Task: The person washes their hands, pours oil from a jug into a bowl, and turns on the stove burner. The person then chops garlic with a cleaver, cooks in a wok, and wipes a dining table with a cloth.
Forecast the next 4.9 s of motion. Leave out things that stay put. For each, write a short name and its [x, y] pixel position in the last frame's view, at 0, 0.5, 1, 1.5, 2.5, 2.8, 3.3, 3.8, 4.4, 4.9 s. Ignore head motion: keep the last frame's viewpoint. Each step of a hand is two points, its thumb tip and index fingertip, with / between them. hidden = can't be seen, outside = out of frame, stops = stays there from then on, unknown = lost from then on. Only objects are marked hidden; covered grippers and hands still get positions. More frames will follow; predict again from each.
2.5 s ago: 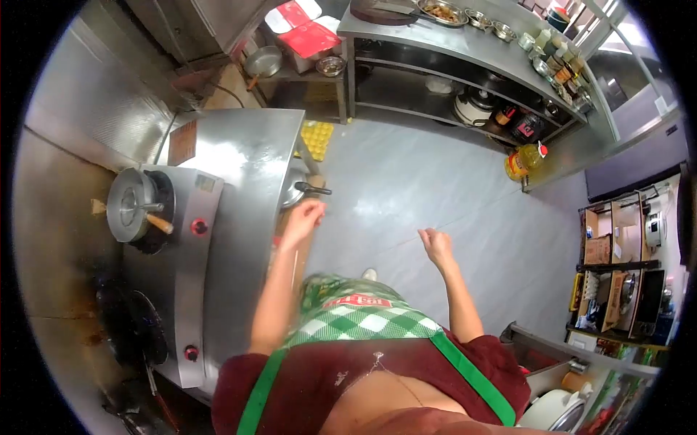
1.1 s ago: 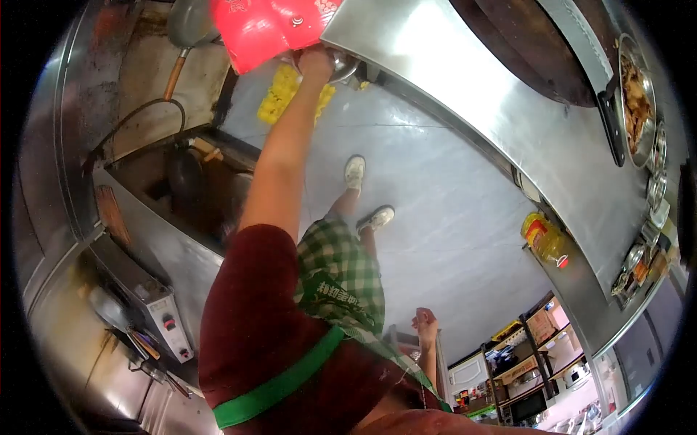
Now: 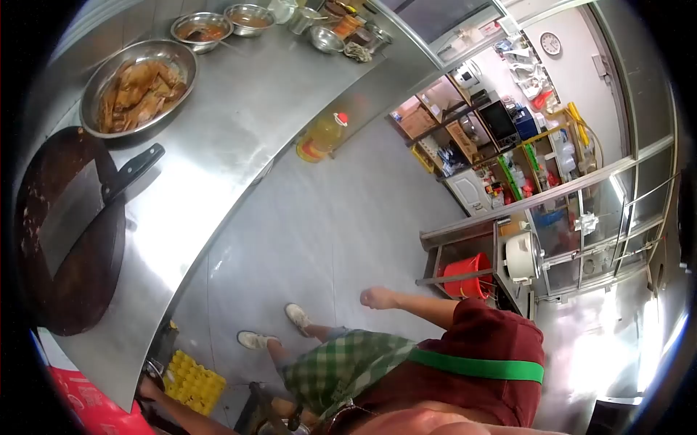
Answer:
peeled garlic cloves: hidden hidden hidden [181, 403] [74, 259] [70, 269] [70, 269] [70, 269] [80, 173] [78, 237]
cleaver with black handle: [85, 204] [85, 204] [85, 204] [85, 204] [85, 204] [67, 221] [84, 259] [51, 226] [100, 198] [88, 263]
left hand: [138, 371]/[131, 373] [148, 371]/[142, 370] [141, 368]/[134, 367] [176, 409]/[169, 396] [84, 257]/[55, 255] [81, 276]/[59, 274] [90, 354]/[87, 351] [90, 364]/[90, 354] [49, 293]/[46, 287] [79, 231]/[62, 256]
right hand: [363, 303]/[365, 303] [367, 302]/[369, 303] [364, 301]/[365, 303] [357, 301]/[356, 302] [132, 185]/[114, 166] [124, 206]/[116, 190] [160, 250]/[152, 243] [141, 247]/[130, 227] [163, 200]/[154, 207] [169, 284]/[158, 284]

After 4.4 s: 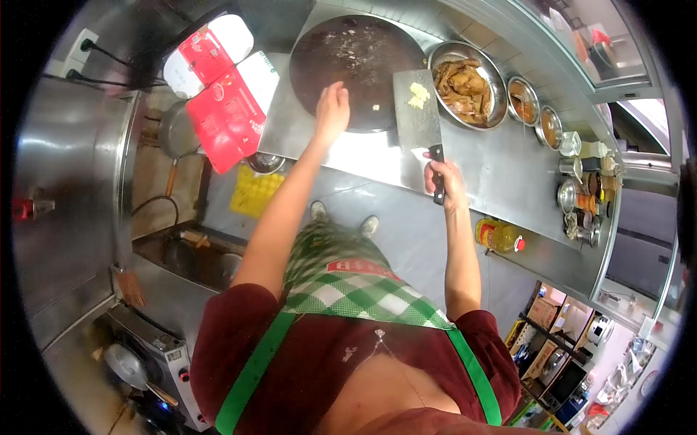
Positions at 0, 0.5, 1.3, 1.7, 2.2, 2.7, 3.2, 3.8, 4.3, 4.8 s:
peeled garlic cloves: [418, 96] [379, 102] [260, 227] [310, 374] [331, 432] outside outside outside outside outside
cleaver with black handle: [420, 125] [389, 130] [398, 90] [397, 151] hidden hidden hidden hidden hidden hidden
long metal wok spatula: hidden hidden hidden hidden hidden hidden hidden outside [165, 429] outside
left hand: [344, 91]/[341, 84] [389, 107]/[364, 92] [247, 246]/[249, 222] [305, 388]/[298, 381] outside outside outside outside outside outside
right hand: [433, 163]/[425, 156] [395, 180]/[388, 171] [402, 122]/[414, 112] [340, 192]/[340, 177] [271, 403]/[267, 401] [228, 434]/[225, 431] [206, 423]/[204, 421] outside [169, 433]/[161, 431] outside

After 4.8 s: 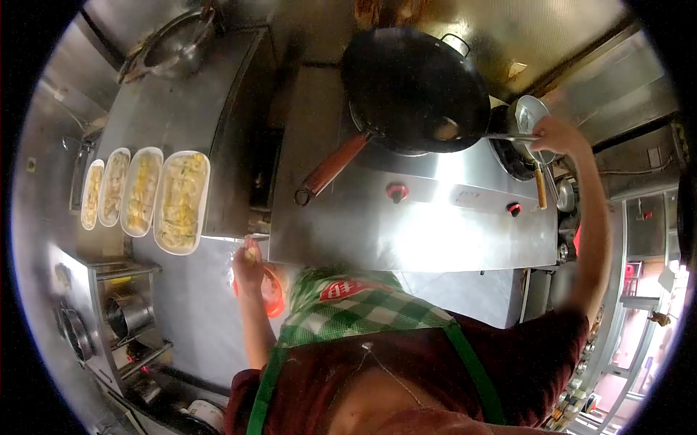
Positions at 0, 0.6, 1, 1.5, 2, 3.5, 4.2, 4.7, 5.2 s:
peeled garlic cloves: [252, 253] [246, 272] [250, 268] [248, 285] [246, 283] hidden [417, 109] [417, 109] hidden
long metal wok spatula: [490, 135] [366, 13] [494, 98] [418, 60] [450, 55] [495, 130] [479, 134] [479, 134] hidden
left hand: [242, 248]/[248, 240] [236, 271]/[239, 260] [246, 265]/[250, 257] [240, 281]/[242, 272] [238, 282]/[241, 271] [402, 60]/[406, 55] [483, 91]/[477, 85] [440, 265]/[436, 263] [477, 344]/[474, 344]
right hand: [535, 146]/[539, 137] [423, 39]/[423, 32] [536, 104]/[543, 99] [461, 86]/[468, 80] [505, 74]/[509, 66] [537, 174]/[538, 164] [510, 178]/[518, 167] [492, 302]/[505, 297] [363, 419]/[356, 418]

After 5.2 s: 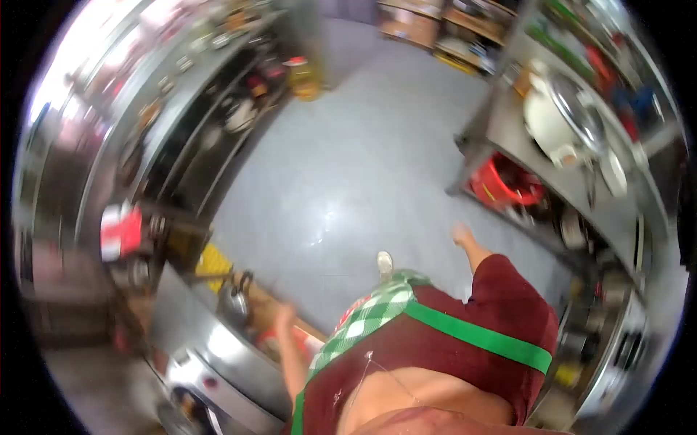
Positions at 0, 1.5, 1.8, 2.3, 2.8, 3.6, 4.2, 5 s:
left hand: [282, 295]/[286, 294] [374, 167]/[371, 169] [331, 158]/[329, 161] [368, 52]/[365, 55] [388, 46]/[385, 51] [469, 38]/[466, 42] [568, 34]/[565, 28] [568, 31]/[567, 28]
right hand: [450, 229]/[456, 232] [469, 264]/[468, 266] [456, 187]/[455, 190] [443, 94]/[444, 102] [463, 85]/[466, 87] [493, 77]/[496, 85] [560, 91]/[565, 95] [578, 99]/[578, 101]

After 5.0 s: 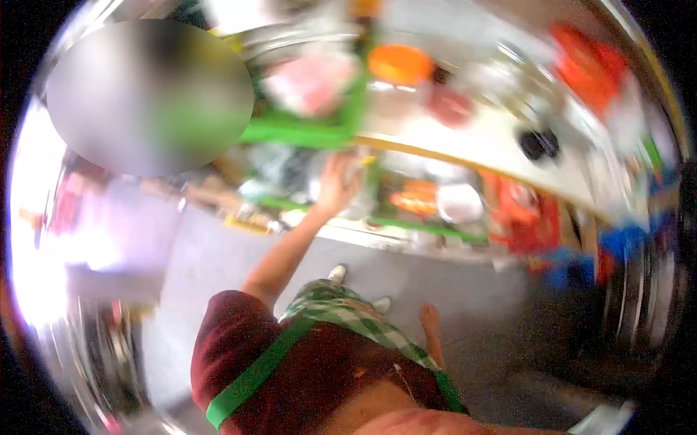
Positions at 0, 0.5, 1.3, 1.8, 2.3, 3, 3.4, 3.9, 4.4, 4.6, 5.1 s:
gray-brown wiping cloth: hidden hidden [71, 316] [71, 316] [71, 316] [103, 330] [94, 284] [71, 236] [62, 213] [62, 207] [53, 213]
left hand: [358, 173]/[354, 159] [183, 304]/[183, 303] [112, 295]/[115, 294] [95, 327]/[99, 328] [73, 316]/[76, 325] [105, 331]/[108, 330] [95, 280]/[98, 278] [73, 235]/[73, 239] [65, 217]/[68, 216] [65, 211]/[67, 208] [55, 215]/[57, 214]
right hand: [423, 307]/[423, 309] [332, 263]/[334, 263] [208, 225]/[212, 225] [122, 243]/[123, 243] [123, 251]/[127, 250] [96, 264]/[98, 263] [92, 263]/[95, 263] [75, 232]/[77, 234] [62, 209]/[62, 206] [63, 204]/[62, 202] [54, 209]/[55, 208]

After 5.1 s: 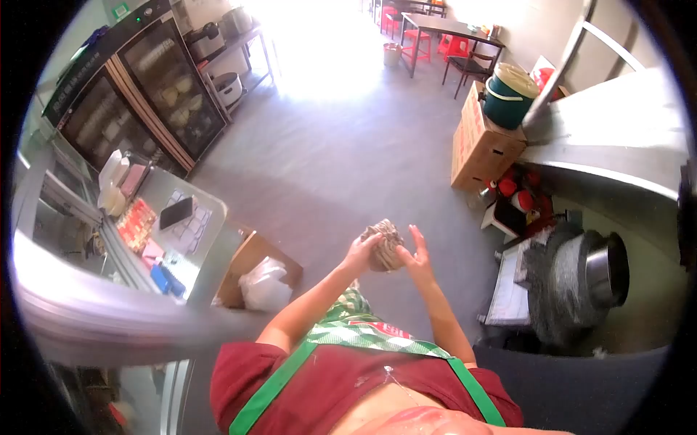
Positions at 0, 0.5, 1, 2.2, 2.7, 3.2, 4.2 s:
gray-brown wiping cloth: [383, 246] [423, 116] [426, 60] [442, 28] [453, 30] [465, 26] [427, 15]
left hand: [380, 235]/[386, 232] [421, 115]/[421, 122] [421, 60]/[423, 66] [441, 25]/[441, 25] [417, 27]/[416, 28] [413, 30]/[412, 33] [411, 35]/[409, 38]
right hand: [402, 249]/[409, 230] [433, 116]/[429, 116] [434, 65]/[434, 67] [443, 29]/[439, 32] [455, 30]/[454, 31] [465, 26]/[467, 27] [428, 21]/[427, 19]

